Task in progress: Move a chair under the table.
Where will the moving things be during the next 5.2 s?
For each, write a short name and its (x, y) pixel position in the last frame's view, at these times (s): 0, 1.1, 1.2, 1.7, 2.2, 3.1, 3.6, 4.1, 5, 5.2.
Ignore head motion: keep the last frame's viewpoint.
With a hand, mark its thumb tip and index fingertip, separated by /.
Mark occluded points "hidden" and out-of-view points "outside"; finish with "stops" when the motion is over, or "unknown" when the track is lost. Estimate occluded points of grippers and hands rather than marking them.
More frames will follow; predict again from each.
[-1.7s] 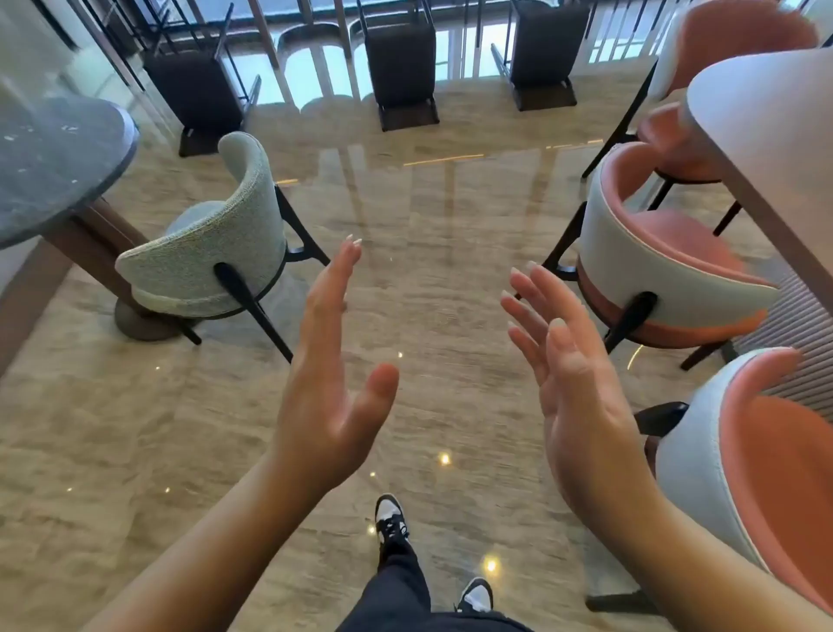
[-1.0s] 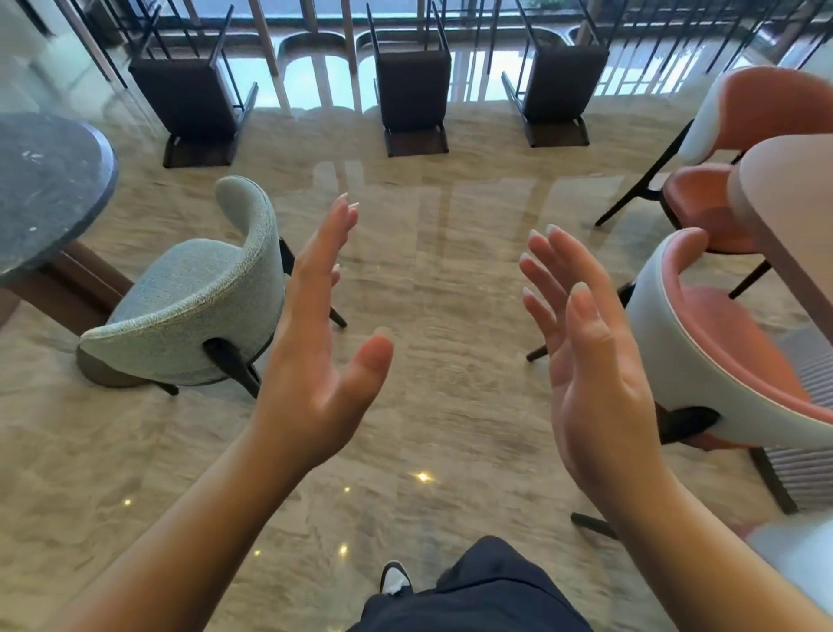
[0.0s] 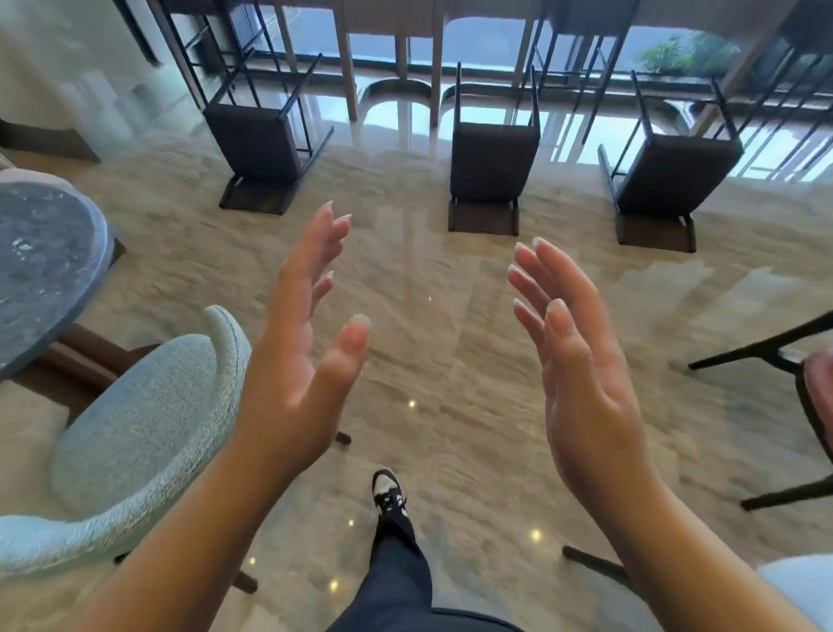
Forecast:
left hand: (356, 313)/(328, 219) (242, 16)/outside outside outside outside outside outside outside (240, 180)/(245, 169) (247, 201)/(251, 187)
right hand: (552, 310)/(531, 251) outside outside outside outside outside outside outside (244, 177)/(251, 168) (249, 202)/(256, 190)

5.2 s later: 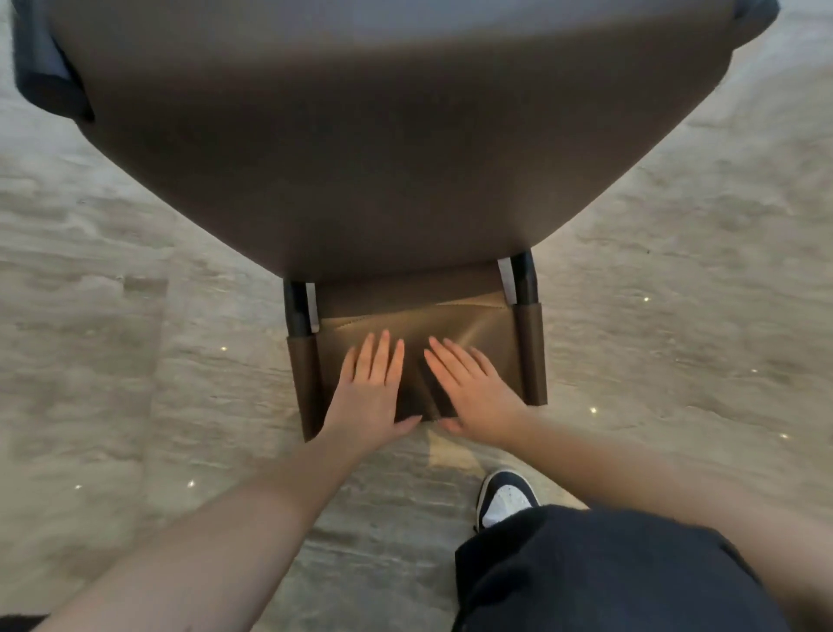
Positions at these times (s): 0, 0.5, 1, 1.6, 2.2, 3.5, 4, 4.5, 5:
dark brown bar stool with black legs: (406, 150) (405, 173) (404, 133) outside hidden hidden hidden hidden hidden
left hand: (421, 413)/(396, 339) (383, 408)/(392, 357) (378, 417)/(397, 359) (294, 287)/(372, 208) unknown
right hand: (435, 419)/(429, 351) (446, 401)/(438, 355) (452, 395)/(433, 353) (533, 257)/(450, 184) unknown

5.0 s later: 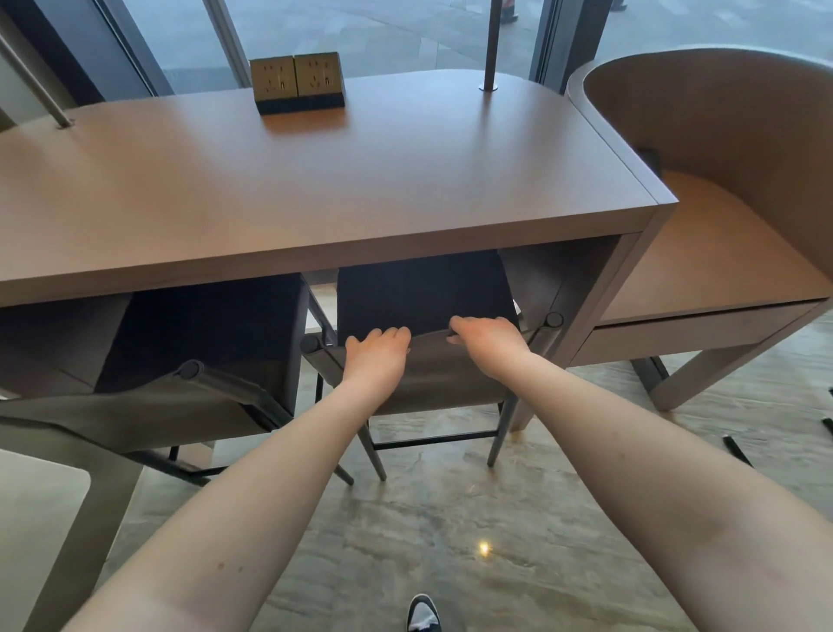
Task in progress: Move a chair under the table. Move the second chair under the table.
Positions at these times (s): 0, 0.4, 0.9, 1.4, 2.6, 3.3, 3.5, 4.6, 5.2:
dark brown bar stool with black legs: (427, 326) (421, 327) (421, 342) (422, 354) outside stops
left hand: (398, 343)/(399, 337) (359, 350)/(356, 348) (350, 370)/(351, 369) (383, 371)/(376, 343) unknown
right hand: (463, 339)/(460, 334) (487, 336)/(493, 335) (491, 354)/(494, 351) (469, 349)/(481, 335) unknown

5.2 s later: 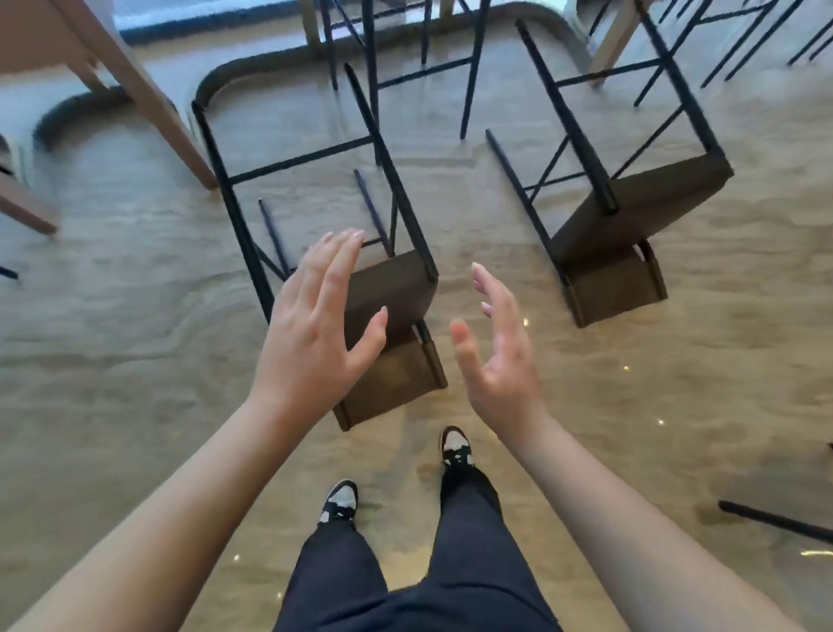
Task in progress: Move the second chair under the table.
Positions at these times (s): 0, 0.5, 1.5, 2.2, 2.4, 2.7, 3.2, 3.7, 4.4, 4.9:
dark brown bar stool with black legs: (371, 293) (371, 293) (355, 302) (355, 303) (354, 301) (353, 294) (343, 271) (297, 145) outside outside
left hand: (379, 308)/(350, 235) (400, 338)/(372, 301) (375, 415)/(379, 387) (381, 412)/(375, 389) (378, 417)/(376, 390) (370, 419)/(377, 390) (360, 404)/(367, 374) (298, 285)/(317, 263) (202, 94)/(233, 95) outside
right hand: (455, 314)/(477, 265) (434, 346)/(438, 312) (413, 397)/(394, 382) (410, 400)/(394, 383) (410, 399)/(391, 383) (407, 400)/(391, 383) (414, 382)/(387, 367) (387, 259)/(354, 247) (321, 67)/(291, 64) outside

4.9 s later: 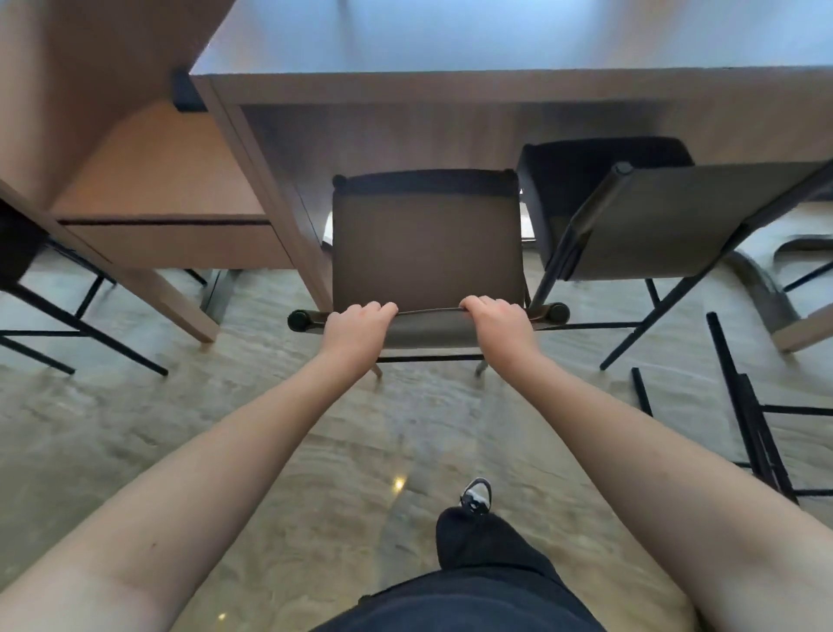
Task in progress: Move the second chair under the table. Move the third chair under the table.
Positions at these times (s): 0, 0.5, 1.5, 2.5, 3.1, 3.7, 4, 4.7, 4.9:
dark brown bar stool with black legs: (427, 261) (425, 195) (430, 182) (416, 150) (416, 150) (416, 150) (416, 150) hidden hidden
left hand: (359, 326)/(384, 310) (375, 238)/(383, 234) (385, 207)/(389, 204) (384, 142)/(369, 92) (573, 109)/(586, 72) outside unknown
right hand: (477, 314)/(466, 306) (460, 224)/(464, 228) (464, 202)/(462, 197) (461, 148)/(492, 114) (687, 179)/(715, 174) unknown

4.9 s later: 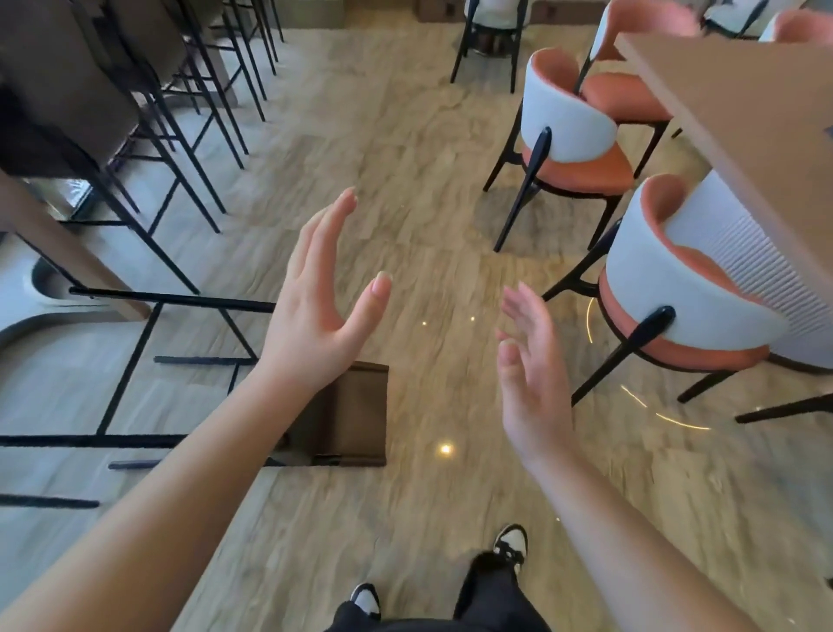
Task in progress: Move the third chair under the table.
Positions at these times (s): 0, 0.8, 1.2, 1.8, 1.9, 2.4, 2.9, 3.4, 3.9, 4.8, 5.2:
dark brown bar stool with black legs: (267, 397) (267, 397) (267, 397) (267, 397) (267, 397) (267, 397) (267, 397) (285, 394) (287, 395) (277, 385) (248, 361)
left hand: (383, 265)/(348, 197) (414, 185)/(359, 169) (349, 211)/(294, 195) (319, 284)/(279, 284) (324, 307)/(287, 309) (359, 389)/(334, 398) (381, 410)/(351, 414) (384, 421)/(362, 418) (391, 424)/(369, 410) (384, 418)/(366, 403) (357, 401)/(341, 382)
right hand: (507, 334)/(515, 281) (482, 173)/(455, 168) (396, 173)/(374, 173) (326, 274)/(303, 262) (331, 302)/(307, 291) (355, 378)/(336, 379) (381, 405)/(355, 405) (385, 407)/(363, 409) (385, 407)/(365, 408) (379, 394)/(361, 401) (355, 365)/(339, 376)

